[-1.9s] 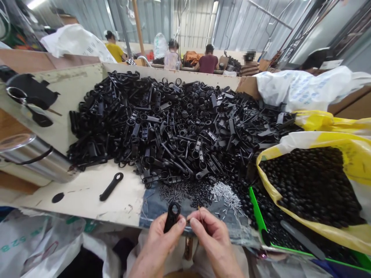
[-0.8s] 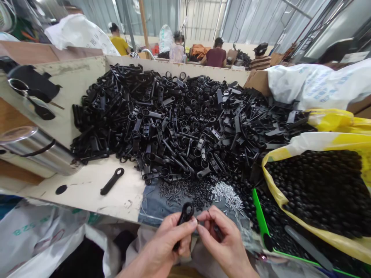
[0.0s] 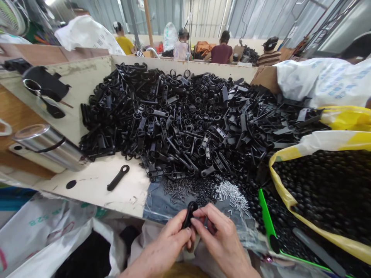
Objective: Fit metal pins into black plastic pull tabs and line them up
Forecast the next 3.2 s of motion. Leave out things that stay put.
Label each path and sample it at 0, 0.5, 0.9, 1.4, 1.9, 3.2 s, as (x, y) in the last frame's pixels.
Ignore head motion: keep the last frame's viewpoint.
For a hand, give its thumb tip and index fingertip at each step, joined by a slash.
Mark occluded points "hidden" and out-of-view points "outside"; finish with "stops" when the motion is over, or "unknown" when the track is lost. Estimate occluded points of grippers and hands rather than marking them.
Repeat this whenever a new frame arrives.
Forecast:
black plastic pull tab: (189, 216) (187, 216) (184, 212) (183, 213) (185, 213) (171, 210)
left hand: (188, 228)/(188, 211) (190, 222)/(191, 214) (189, 217)/(186, 206) (188, 216)/(186, 206) (188, 216)/(185, 205) (180, 210)/(178, 203)
right hand: (196, 218)/(194, 221) (196, 224)/(188, 221) (202, 229)/(192, 212) (201, 227)/(188, 217) (203, 224)/(191, 217) (205, 238)/(202, 233)

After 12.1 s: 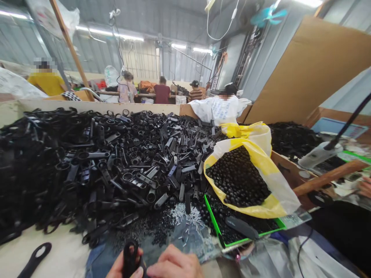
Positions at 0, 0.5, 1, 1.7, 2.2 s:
black plastic pull tab: hidden (127, 261) (137, 264) (137, 260) outside
black plastic tab cover piece: hidden (145, 254) (140, 260) (140, 258) hidden

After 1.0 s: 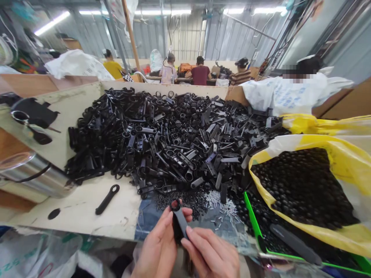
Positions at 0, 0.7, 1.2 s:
black plastic pull tab: (176, 222) (177, 220) (187, 238)
left hand: (171, 210)/(180, 207) (178, 212)/(182, 206) (191, 238)/(195, 226)
right hand: (189, 241)/(184, 231) (186, 237)/(181, 229) (187, 234)/(186, 222)

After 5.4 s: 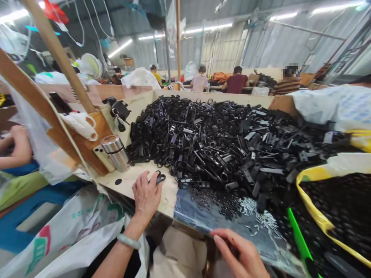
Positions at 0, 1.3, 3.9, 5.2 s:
black plastic pull tab: hidden (215, 249) outside (217, 242)
left hand: (158, 183)/(157, 174) (227, 233)/(233, 248) outside (222, 241)/(231, 243)
right hand: (215, 237)/(210, 237) (247, 218)/(237, 211) outside (224, 239)/(224, 231)

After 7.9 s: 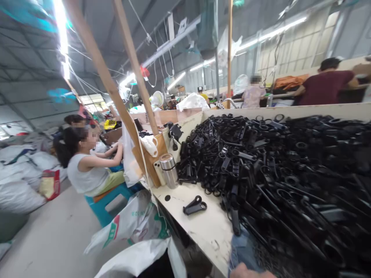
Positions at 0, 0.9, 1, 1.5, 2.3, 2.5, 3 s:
black plastic pull tab: hidden (251, 263) (255, 276) outside outside outside outside

